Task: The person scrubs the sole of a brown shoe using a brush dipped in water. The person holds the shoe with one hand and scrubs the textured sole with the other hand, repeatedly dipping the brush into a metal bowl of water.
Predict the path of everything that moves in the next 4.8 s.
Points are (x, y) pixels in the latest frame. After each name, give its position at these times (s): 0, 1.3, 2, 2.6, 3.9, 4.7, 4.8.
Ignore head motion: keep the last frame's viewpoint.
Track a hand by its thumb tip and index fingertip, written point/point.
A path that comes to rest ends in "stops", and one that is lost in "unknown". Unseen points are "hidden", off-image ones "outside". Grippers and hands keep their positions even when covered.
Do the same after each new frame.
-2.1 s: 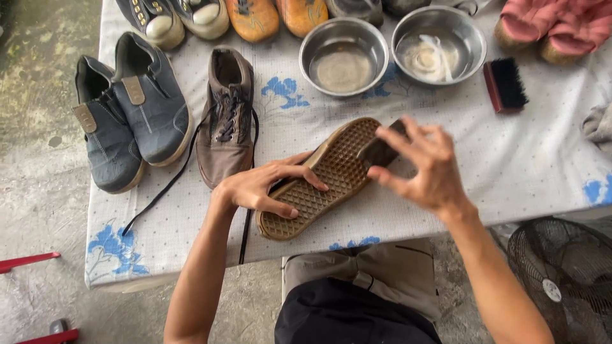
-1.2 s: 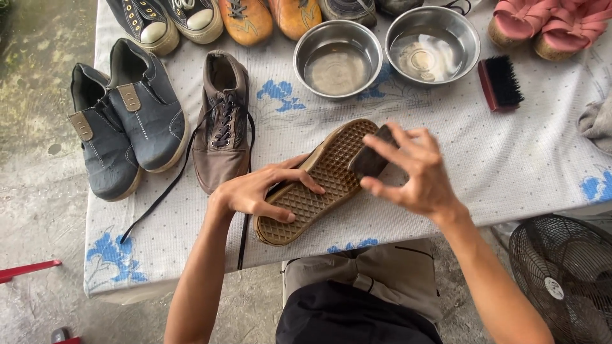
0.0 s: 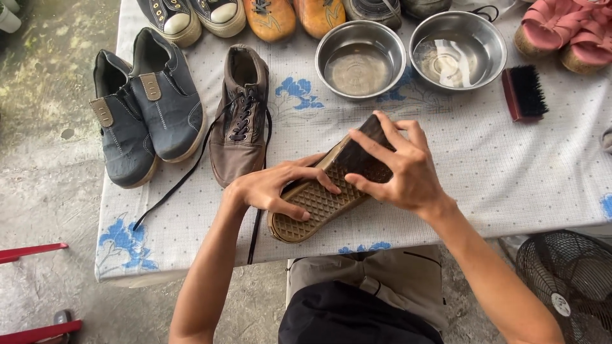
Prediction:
dark rectangular scrub brush: (363, 146) (351, 140) (356, 134) (380, 115) (387, 112) (395, 106) (395, 107)
right hand: (350, 174)/(356, 130) (335, 168)/(348, 123) (337, 163)/(353, 117) (354, 145)/(373, 105) (367, 134)/(388, 95) (371, 120)/(395, 92) (371, 122)/(396, 93)

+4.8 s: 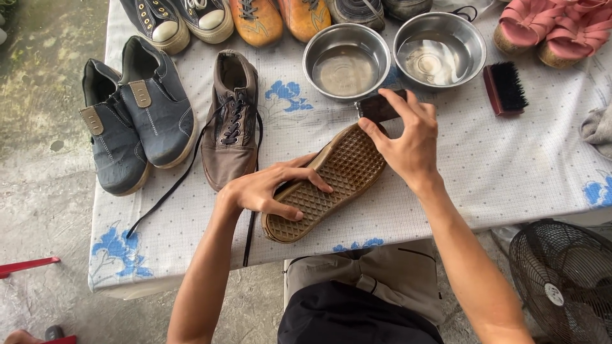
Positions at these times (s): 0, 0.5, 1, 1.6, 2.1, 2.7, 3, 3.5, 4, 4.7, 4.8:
dark rectangular scrub brush: (382, 106) (387, 104) (359, 116) (339, 135) (372, 114) (365, 131) (361, 135) (364, 131) (358, 131) (348, 147) (350, 142)
right hand: (359, 122)/(381, 93) (361, 118)/(383, 93) (340, 134)/(358, 102) (326, 161)/(338, 118) (347, 143)/(365, 105) (345, 153)/(360, 114) (342, 158)/(357, 118) (340, 158)/(356, 118) (336, 162)/(351, 121) (333, 175)/(343, 134) (334, 172)/(345, 131)

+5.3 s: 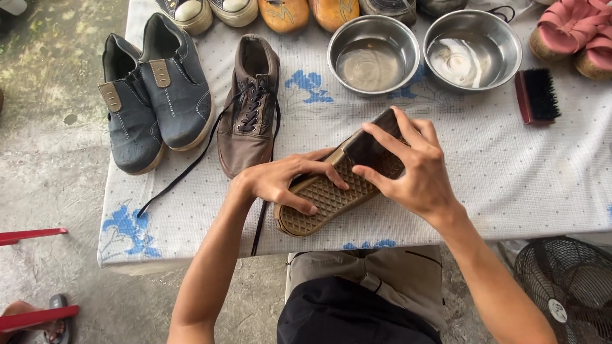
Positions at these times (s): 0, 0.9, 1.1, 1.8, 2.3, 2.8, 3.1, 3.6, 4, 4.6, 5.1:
dark rectangular scrub brush: (371, 140) (372, 139) (372, 139) (375, 132) (371, 138) (384, 121) (381, 125) (384, 127) (365, 140) (366, 137) (384, 117)
right hand: (355, 167)/(367, 125) (355, 165)/(369, 124) (351, 166)/(367, 125) (355, 161)/(372, 119) (355, 164)/(370, 123) (358, 156)/(377, 115) (357, 157)/(375, 117) (358, 157)/(376, 116) (352, 167)/(368, 125) (352, 164)/(368, 123) (358, 155)/(377, 107)

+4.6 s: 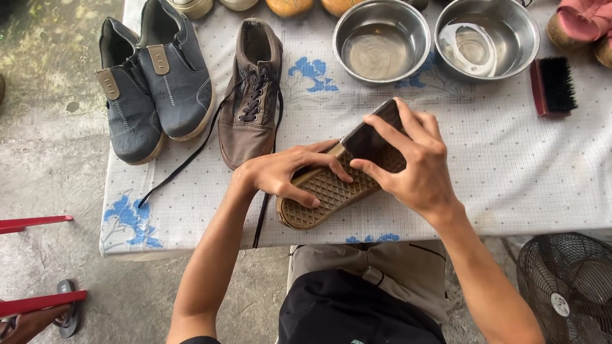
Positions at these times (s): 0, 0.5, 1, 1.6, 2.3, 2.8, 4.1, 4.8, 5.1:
dark rectangular scrub brush: (371, 131) (390, 110) (387, 133) (368, 135) (398, 117) (416, 113) (433, 112) (399, 144) (392, 150)
right hand: (355, 158)/(373, 116) (362, 149)/(382, 99) (375, 173)/(380, 121) (356, 164)/(367, 116) (371, 147)/(394, 100) (380, 138)/(411, 98) (393, 131)/(430, 102) (373, 163)/(399, 126) (376, 184)/(394, 137)

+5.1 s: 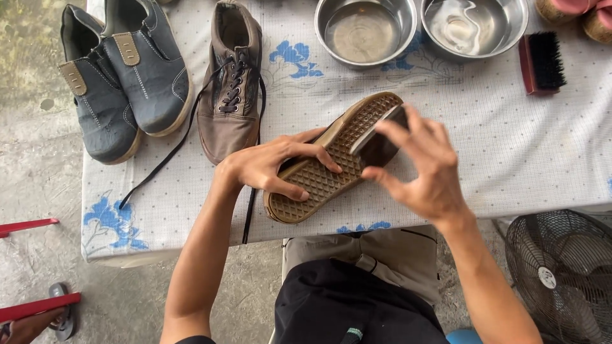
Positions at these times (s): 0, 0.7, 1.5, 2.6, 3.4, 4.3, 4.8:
dark rectangular scrub brush: (381, 138) (403, 122) (390, 141) (386, 124) (372, 130) (373, 139) (372, 131)
right hand: (365, 174)/(382, 124) (383, 165)/(395, 113) (379, 181)/(384, 129) (371, 170)/(378, 122) (363, 169)/(365, 122) (366, 177)/(363, 132) (364, 170)/(364, 124)

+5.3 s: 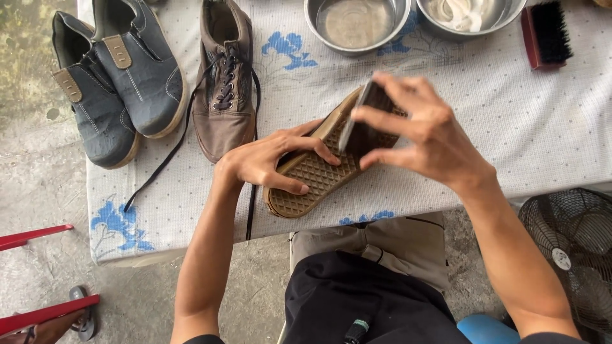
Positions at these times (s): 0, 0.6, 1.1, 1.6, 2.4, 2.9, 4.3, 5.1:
dark rectangular scrub brush: (366, 118) (377, 112) (375, 124) (355, 102) (353, 98) (346, 95) (362, 109) (358, 104)
right hand: (362, 166)/(354, 117) (366, 159)/(365, 109) (367, 163)/(365, 117) (350, 145)/(350, 98) (349, 134)/(345, 95) (336, 134)/(340, 88) (333, 136)/(363, 88) (336, 130)/(361, 81)

